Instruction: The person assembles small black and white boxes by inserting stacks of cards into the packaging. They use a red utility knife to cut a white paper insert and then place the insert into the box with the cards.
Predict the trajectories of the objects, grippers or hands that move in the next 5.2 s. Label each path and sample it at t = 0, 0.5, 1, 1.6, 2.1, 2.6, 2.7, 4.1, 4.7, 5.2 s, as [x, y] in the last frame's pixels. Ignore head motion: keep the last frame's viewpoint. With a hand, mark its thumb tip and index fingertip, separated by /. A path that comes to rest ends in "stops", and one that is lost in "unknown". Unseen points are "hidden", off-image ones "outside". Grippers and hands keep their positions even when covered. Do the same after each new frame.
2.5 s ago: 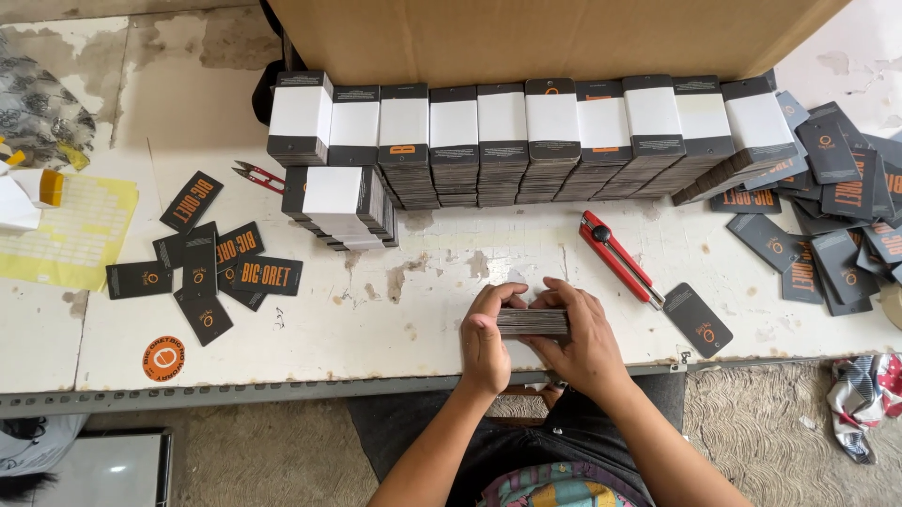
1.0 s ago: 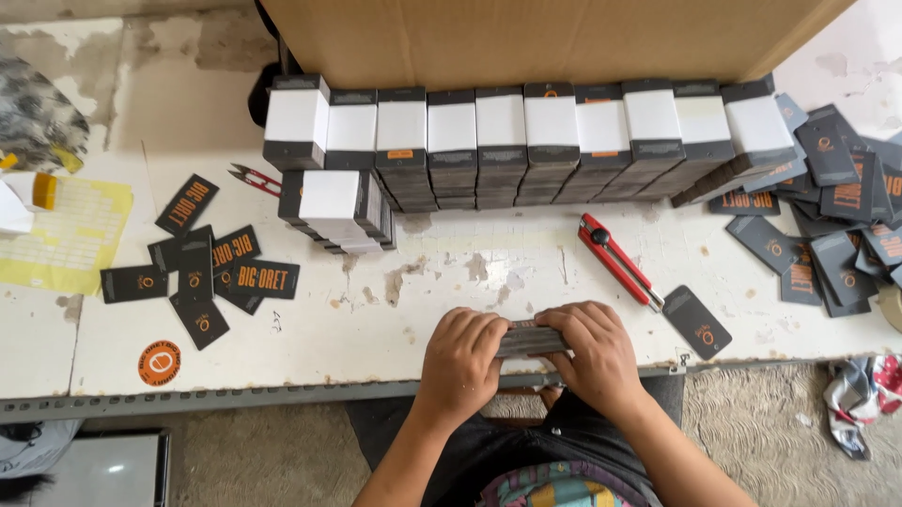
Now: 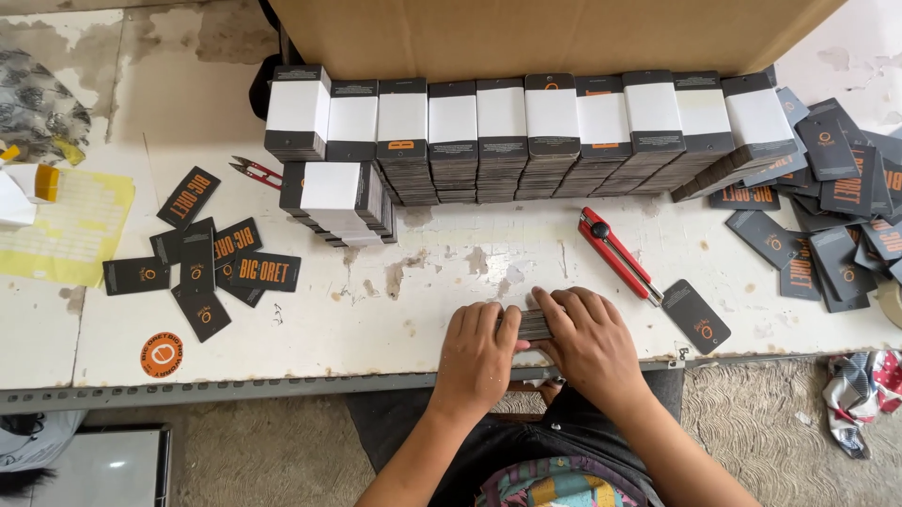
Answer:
pile of white paper strips: hidden hidden hidden outside outside outside outside outside [743, 264] [735, 266]
left hand: [530, 339]/[515, 312] [523, 340]/[513, 315] [503, 324]/[514, 315] [500, 332]/[513, 318] [527, 345]/[517, 323] [517, 337]/[520, 319] stops
right hand: [529, 340]/[539, 295] [529, 349]/[538, 309] [541, 331]/[539, 309] [535, 336]/[541, 310] [569, 352]/[582, 311] [861, 335]/[868, 321] outside outside [782, 301]/[799, 295] [782, 295]/[802, 278]

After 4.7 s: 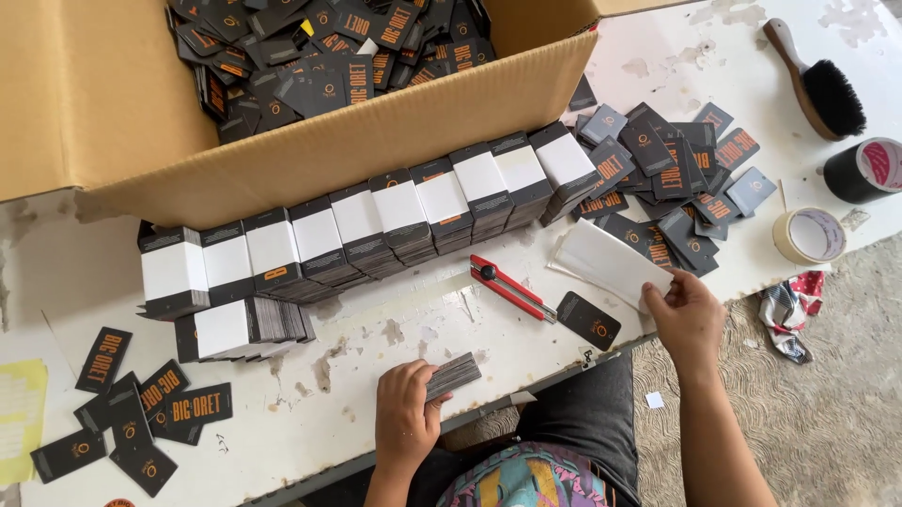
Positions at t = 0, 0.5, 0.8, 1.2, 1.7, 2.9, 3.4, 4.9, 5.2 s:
pile of white paper strips: [610, 263] [608, 265] [607, 264] [604, 264] [589, 272] stops
left hand: [444, 387]/[434, 370] [445, 389]/[436, 371] [444, 390]/[435, 371] [441, 389]/[434, 371] [434, 393]/[436, 371] [431, 369]/[441, 353] [468, 387]/[451, 363] [441, 374]/[448, 363] [447, 394]/[448, 359]
right hand: [646, 287]/[660, 277] [648, 280]/[659, 260] [650, 280]/[660, 262] [645, 272]/[664, 256] [467, 372]/[456, 358] [468, 389]/[469, 357] [464, 394]/[472, 361] [471, 342]/[460, 346] [471, 342]/[458, 345]

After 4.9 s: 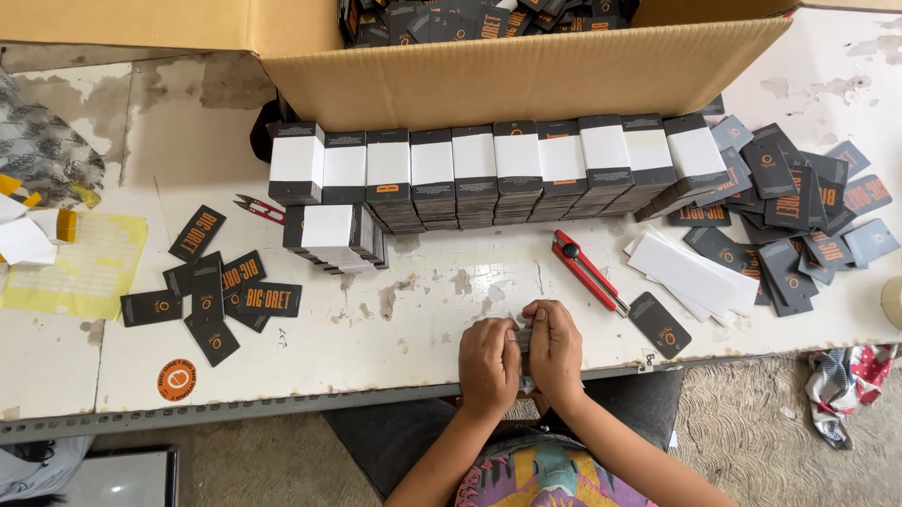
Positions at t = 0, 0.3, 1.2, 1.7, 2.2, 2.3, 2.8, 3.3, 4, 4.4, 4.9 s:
white paper strip: hidden hidden hidden [688, 265] [528, 375] [531, 368] [527, 353] [524, 367] stops
left hand: [509, 333]/[515, 326] [508, 354]/[517, 321] [505, 349]/[518, 330] [498, 352]/[516, 331] [503, 352]/[495, 314] [500, 353]/[496, 316] [491, 355]/[513, 327] [496, 355]/[506, 316] [497, 365]/[508, 318] [516, 355]/[511, 334] [508, 357]/[509, 335]
right hand: [541, 313]/[527, 314] [542, 313]/[527, 313] [683, 280]/[698, 249] [696, 278]/[707, 280] [535, 374]/[554, 361] [538, 370]/[562, 359] [522, 379]/[558, 343] [523, 352]/[521, 323] [520, 354]/[530, 334] stops

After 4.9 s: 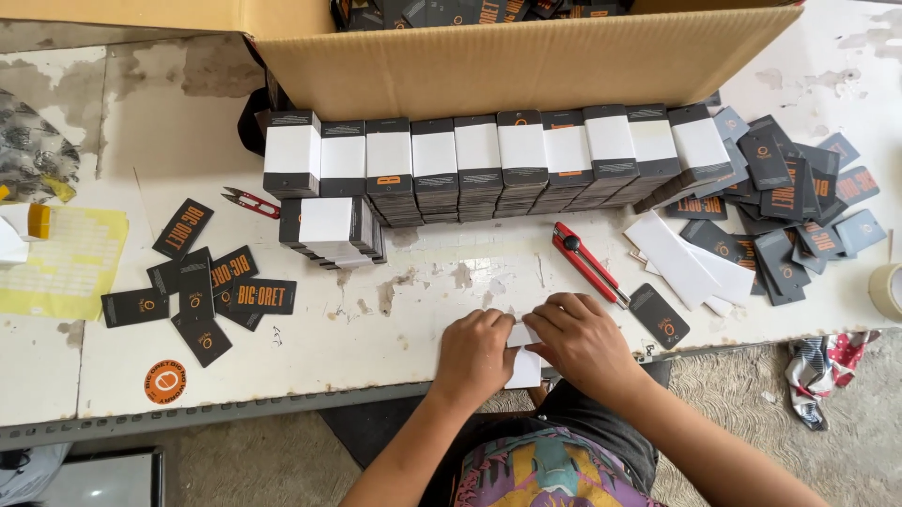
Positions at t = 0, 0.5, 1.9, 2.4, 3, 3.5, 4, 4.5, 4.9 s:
stack of black cards: [521, 337] [528, 327] [515, 397] [514, 420] [502, 408] [515, 424] [527, 342] [525, 335] [519, 335]
white paper strip: [523, 353] [534, 339] [519, 409] [516, 436] [510, 424] [530, 426] [530, 341] [528, 330] [521, 334]
left hand: [508, 348]/[510, 327] [525, 350]/[511, 331] [502, 417]/[531, 393] [509, 506]/[530, 462] outside/[535, 470] [549, 442]/[553, 383] [484, 334]/[478, 300] [523, 347]/[524, 317] [526, 343]/[524, 314]
right hand: [523, 343]/[531, 322] [565, 368]/[570, 343] [533, 407]/[539, 381] [539, 432]/[504, 378] [518, 425]/[519, 390] [527, 460]/[533, 432] [528, 361]/[528, 352] [533, 352]/[518, 340] [528, 332]/[522, 314]

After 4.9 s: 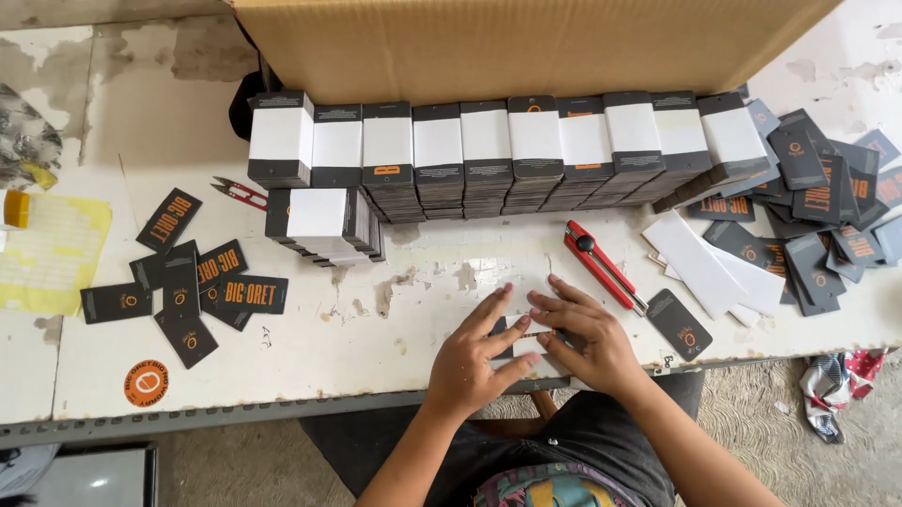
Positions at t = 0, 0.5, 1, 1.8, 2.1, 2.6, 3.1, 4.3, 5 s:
red utility knife: [603, 265] [603, 265] [603, 265] [603, 265] [601, 267] [720, 266] [732, 274] stops
left hand: [533, 352]/[531, 320] [531, 335]/[534, 324] [536, 344]/[532, 325] [528, 332]/[533, 325] stops
right hand: [535, 340]/[529, 320] [538, 334]/[531, 324] [539, 331]/[533, 327] [542, 335]/[546, 331] [595, 287]/[616, 263] [708, 279]/[737, 267] [590, 241]/[583, 237] [586, 239]/[581, 231] [586, 233]/[581, 237]

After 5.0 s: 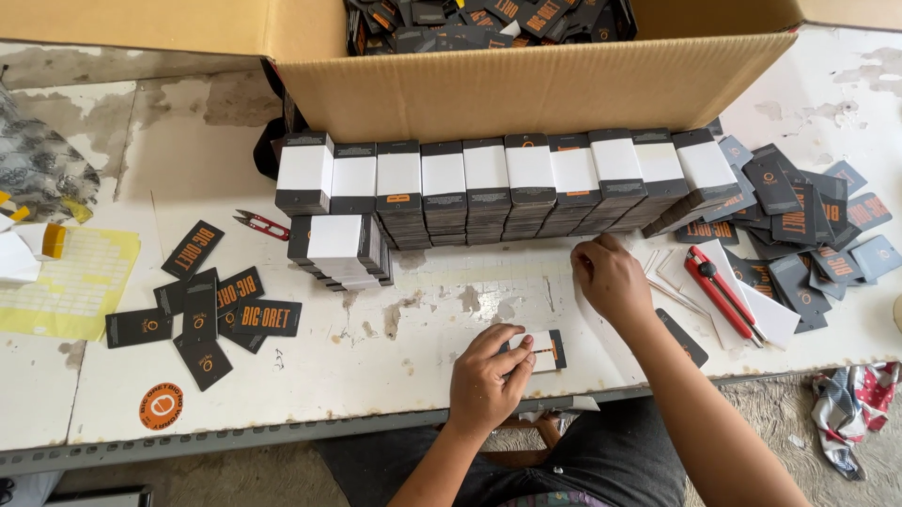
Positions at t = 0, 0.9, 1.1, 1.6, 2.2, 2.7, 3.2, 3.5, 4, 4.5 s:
right hand: [581, 257]/[577, 261] [581, 258]/[578, 265] [586, 264]/[580, 265] [587, 263]/[583, 268] [552, 357]/[565, 356] [541, 359]/[552, 355] [538, 360]/[549, 357] [538, 359]/[549, 356] [538, 349]/[549, 350] [538, 361]/[550, 356]

